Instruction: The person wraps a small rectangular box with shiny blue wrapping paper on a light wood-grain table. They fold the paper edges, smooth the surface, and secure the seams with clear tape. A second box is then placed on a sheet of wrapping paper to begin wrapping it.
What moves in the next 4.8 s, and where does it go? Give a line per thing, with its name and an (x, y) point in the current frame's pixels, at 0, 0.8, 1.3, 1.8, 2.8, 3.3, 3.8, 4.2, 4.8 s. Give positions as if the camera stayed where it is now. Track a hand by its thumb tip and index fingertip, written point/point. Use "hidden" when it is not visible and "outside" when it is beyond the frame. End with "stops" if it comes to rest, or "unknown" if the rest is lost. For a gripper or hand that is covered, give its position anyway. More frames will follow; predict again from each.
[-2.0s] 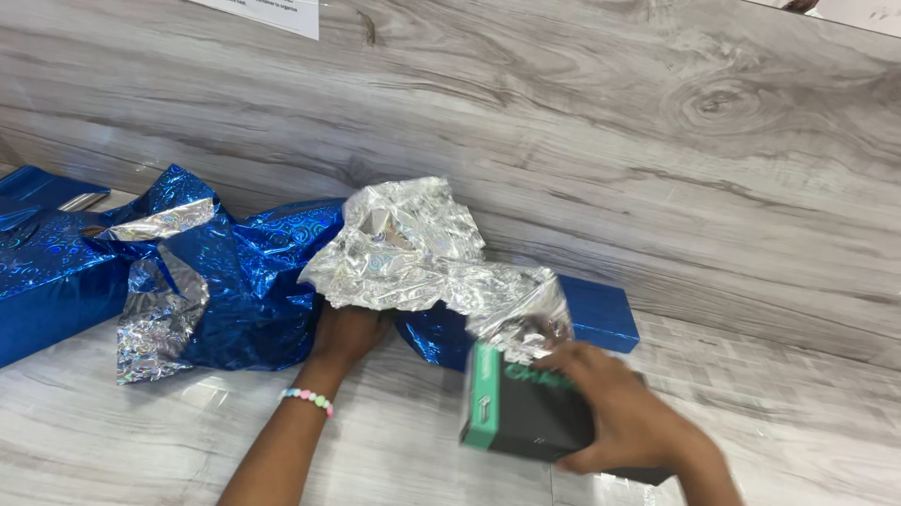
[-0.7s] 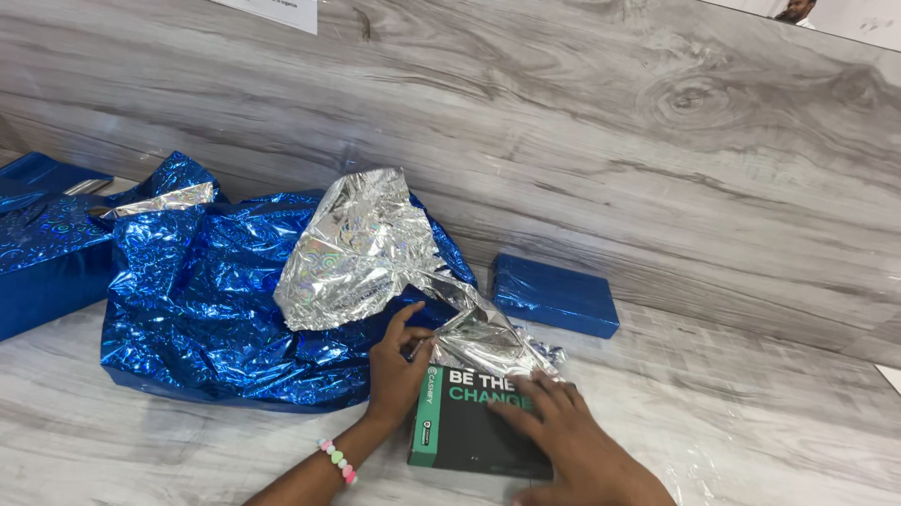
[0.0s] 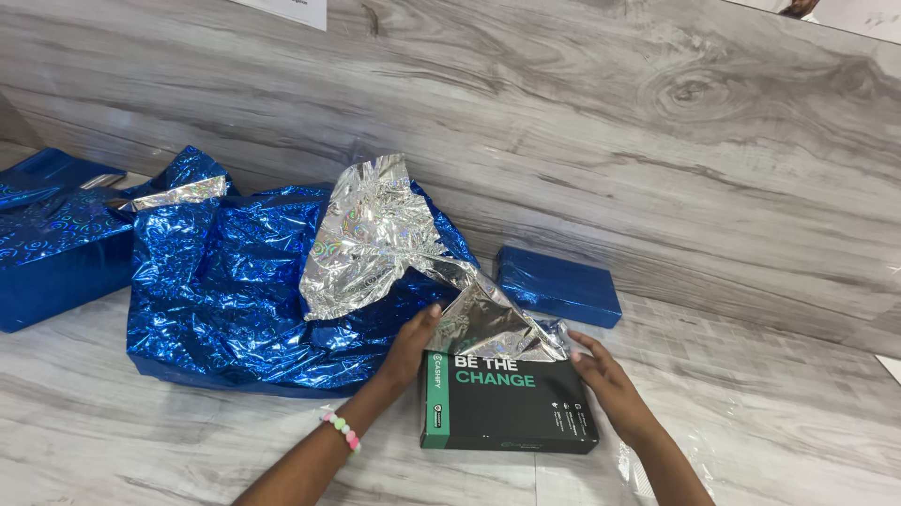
black and green box: (507, 401) (539, 439) (539, 439) (539, 439) (539, 439) (539, 439) (504, 381) (509, 361) (568, 336)
small blue and silver wrapping sheet: (415, 274) (390, 320) (424, 425) (525, 441) (521, 433) (511, 433) (508, 425) (510, 419) (533, 419)
left hand: (439, 308)/(445, 300) (431, 376)/(438, 328) (441, 416)/(429, 362) outside/(490, 469) (417, 424)/(400, 442) (445, 388)/(421, 379) (488, 437)/(469, 338) (452, 427)/(467, 309) (512, 354)/(556, 325)
right hand: (576, 359)/(569, 336) (661, 321)/(603, 311) (635, 352)/(582, 387) (620, 382)/(594, 423) (610, 435)/(603, 351) (598, 416)/(587, 332) (543, 444)/(543, 345) (559, 436)/(557, 324) (600, 342)/(585, 313)

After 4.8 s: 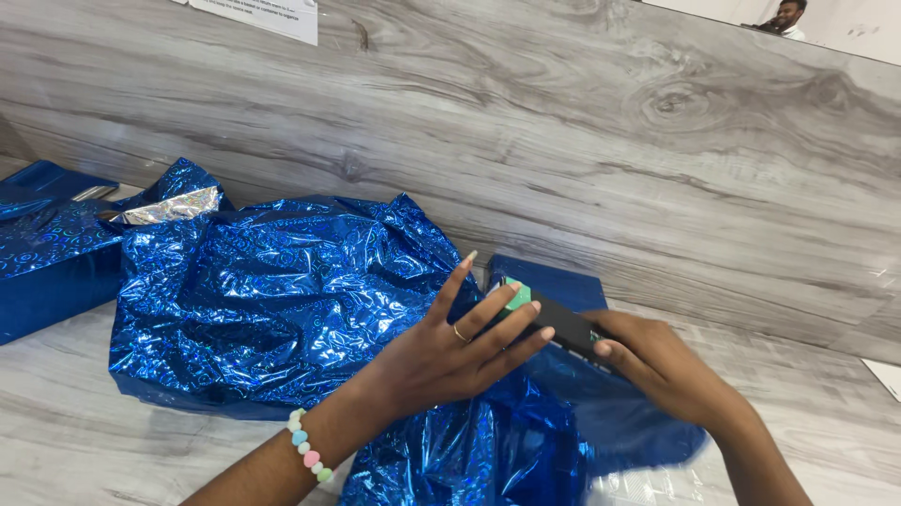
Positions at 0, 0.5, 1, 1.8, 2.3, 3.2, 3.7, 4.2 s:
black and green box: (559, 333) (573, 319) (580, 313) (507, 438) (508, 438) (508, 438) (497, 436) (498, 437)
small blue and silver wrapping sheet: (528, 422) (571, 410) (554, 391) (515, 312) (520, 331) (505, 323) stops
left hand: (507, 358)/(549, 329) (507, 460)/(565, 381) (561, 461)/(575, 430) (419, 244)/(430, 225) (446, 328)/(414, 274) (416, 333)/(401, 297) stops
right hand: (592, 347)/(577, 320) (592, 323)/(577, 318) (620, 337)/(611, 299) (513, 489)/(503, 457) (608, 373)/(636, 351) (537, 472)/(521, 386) (528, 505)/(493, 423) outside/(495, 424)

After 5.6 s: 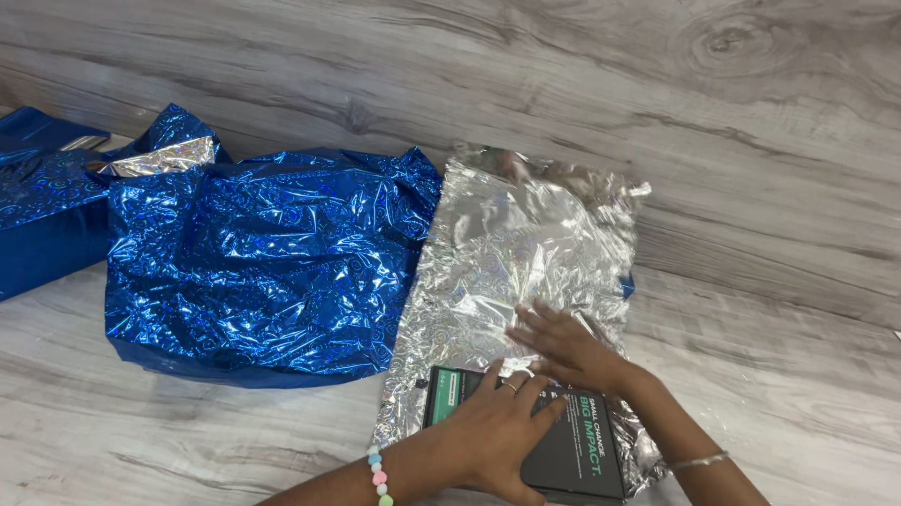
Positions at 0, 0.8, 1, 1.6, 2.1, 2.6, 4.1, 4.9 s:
small blue and silver wrapping sheet: (521, 309) (524, 307) (523, 308) (528, 307) (538, 302) (544, 393) (529, 389) (525, 385)
left hand: (533, 505)/(554, 397) (538, 501)/(562, 404) (541, 502)/(567, 406) (456, 261)/(436, 242) (440, 267)/(423, 203) (398, 494)/(420, 428) (405, 406)/(425, 398) (548, 341)/(530, 292)
right hand: (532, 367)/(509, 328) (528, 367)/(515, 320) (529, 362)/(516, 320) (603, 297)/(617, 293) (684, 314)/(685, 272) (676, 485)/(662, 401) (629, 428)/(607, 421) (536, 350)/(541, 295)

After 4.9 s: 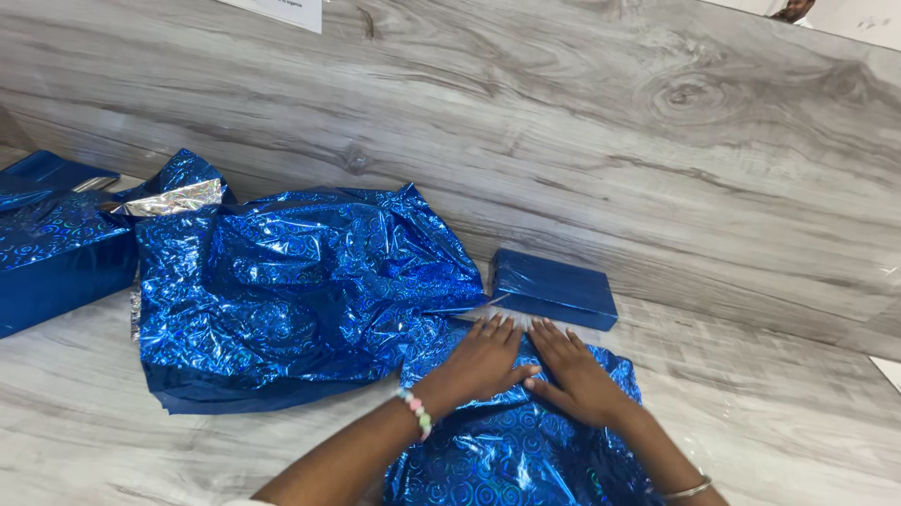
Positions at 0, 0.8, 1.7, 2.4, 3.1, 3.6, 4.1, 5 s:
small blue and silver wrapping sheet: (518, 417) (517, 413) (512, 415) (511, 415) (528, 432) (530, 432) (531, 423) (511, 420)
left hand: (539, 372)/(521, 324) (500, 431)/(491, 349) (494, 423)/(482, 345) (491, 423)/(482, 346) (506, 430)/(477, 368) (507, 393)/(510, 344) (507, 382)/(512, 333) (500, 380)/(504, 334)
right hand: (527, 381)/(531, 327) (540, 408)/(544, 336) (515, 434)/(517, 359) (541, 437)/(533, 358) (577, 450)/(549, 375) (585, 411)/(561, 384) (589, 385)/(574, 364) (530, 397)/(538, 329)

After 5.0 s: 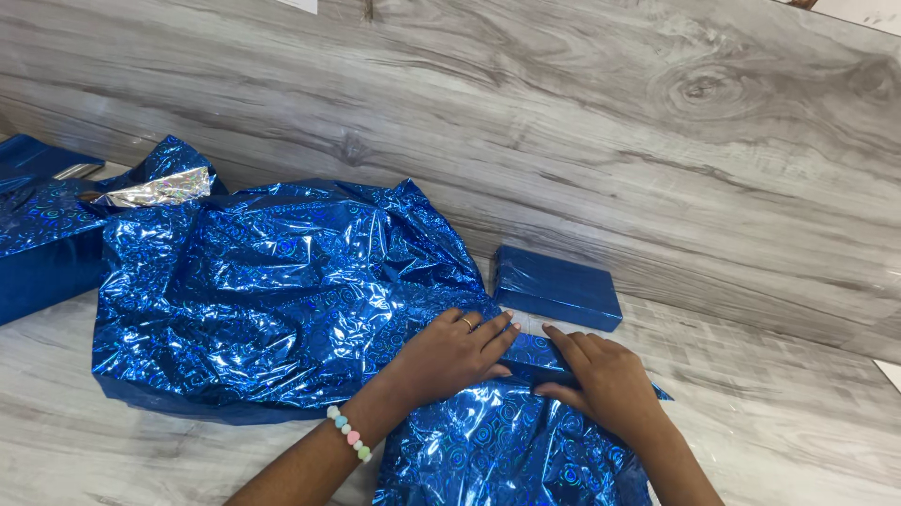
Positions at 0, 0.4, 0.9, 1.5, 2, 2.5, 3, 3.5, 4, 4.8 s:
small blue and silver wrapping sheet: (518, 419) (521, 427) (516, 416) (512, 406) (519, 405) (521, 406) (523, 403) (526, 403) (550, 405) (553, 381)
left hand: (507, 378)/(511, 329) (503, 379)/(512, 337) (491, 420)/(507, 345) (490, 412)/(485, 344) (486, 414)/(487, 344) (471, 420)/(485, 351) (473, 420)/(487, 352) (481, 414)/(490, 347) (493, 385)/(497, 333) (493, 372)/(511, 338)
right hand: (538, 395)/(547, 324) (541, 405)/(542, 346) (535, 382)/(532, 339) (532, 365)/(522, 326) (533, 446)/(516, 367) (553, 460)/(524, 387) (549, 436)/(529, 363) (559, 441)/(528, 359) (587, 404)/(543, 375) (583, 381)/(557, 345)

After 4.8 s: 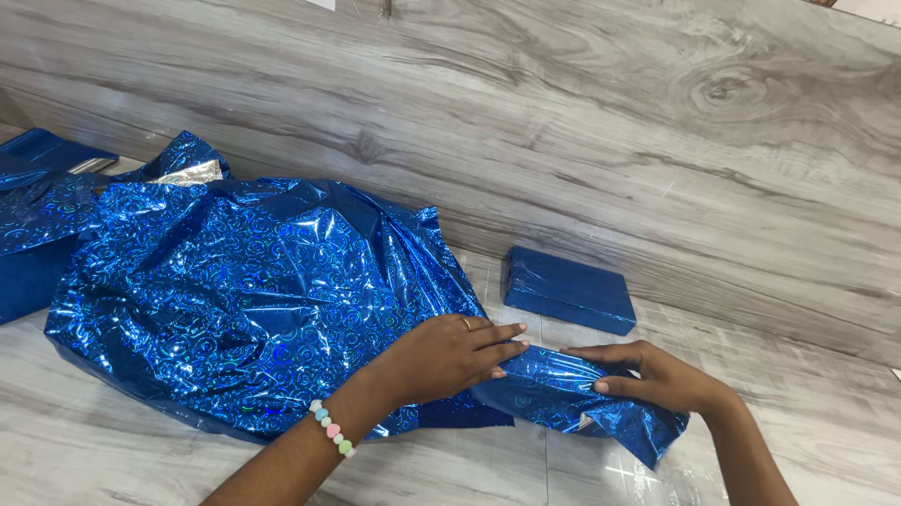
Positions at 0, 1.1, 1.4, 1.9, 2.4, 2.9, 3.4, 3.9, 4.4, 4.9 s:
small blue and silver wrapping sheet: (563, 391) (563, 382) (563, 380) (554, 379) (550, 380) (541, 418) (527, 409) (530, 406) stops
left hand: (503, 380)/(522, 346) (494, 371)/(518, 337) (495, 371)/(517, 336) (495, 371)/(519, 337) (529, 409)/(537, 330) (519, 479)/(526, 353) (511, 459)/(506, 361) (506, 453)/(500, 360) stops
right hand: (594, 391)/(567, 353) (649, 379)/(644, 354) (645, 383)/(651, 366) (567, 367)/(566, 313) (542, 385)/(559, 330) (542, 388)/(550, 363) (534, 377)/(545, 367) (560, 485)/(544, 400) (739, 448)/(717, 423) (728, 451)/(721, 438)

